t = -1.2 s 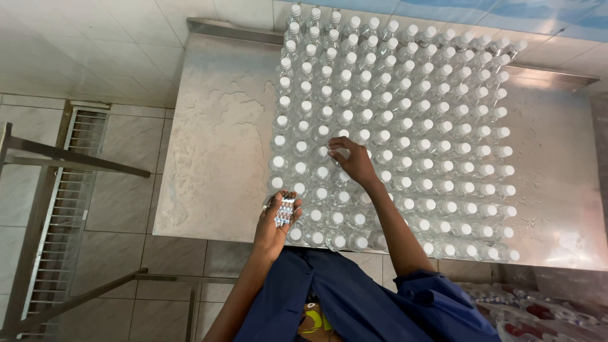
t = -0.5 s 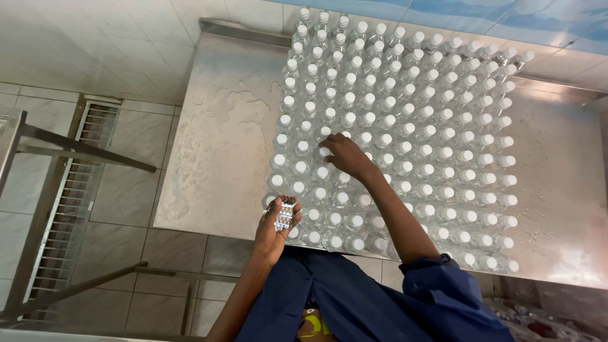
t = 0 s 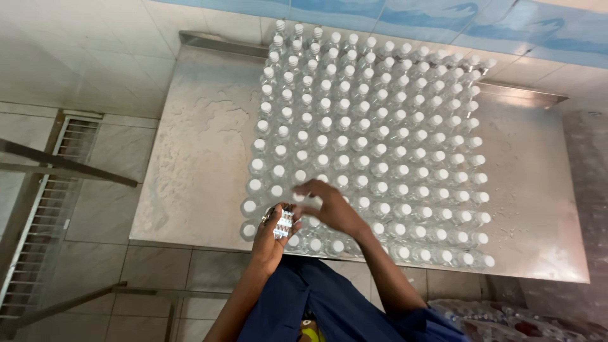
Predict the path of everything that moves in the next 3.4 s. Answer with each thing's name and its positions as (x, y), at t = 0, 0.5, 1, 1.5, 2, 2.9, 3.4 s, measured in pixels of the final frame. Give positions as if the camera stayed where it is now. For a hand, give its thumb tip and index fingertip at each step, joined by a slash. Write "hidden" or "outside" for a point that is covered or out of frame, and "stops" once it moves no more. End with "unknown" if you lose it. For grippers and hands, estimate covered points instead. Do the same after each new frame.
stack of printed plastic cap seals: (283, 223) (315, 245) (325, 253) (297, 233) (248, 208) (230, 211) (230, 210)
clear plastic cap seal: hidden hidden (333, 232) (345, 190) (346, 60) (337, 35) (338, 39)
left hand: (279, 210)/(286, 207) (315, 230)/(320, 226) (327, 237)/(333, 232) (293, 217)/(300, 213) (236, 194)/(247, 191) (216, 199)/(226, 196) (218, 196)/(228, 193)
right hand: (296, 213)/(294, 192) (319, 232)/(317, 219) (335, 236)/(336, 227) (345, 190)/(343, 178) (350, 58)/(345, 56) (341, 32)/(338, 31) (334, 46)/(341, 41)

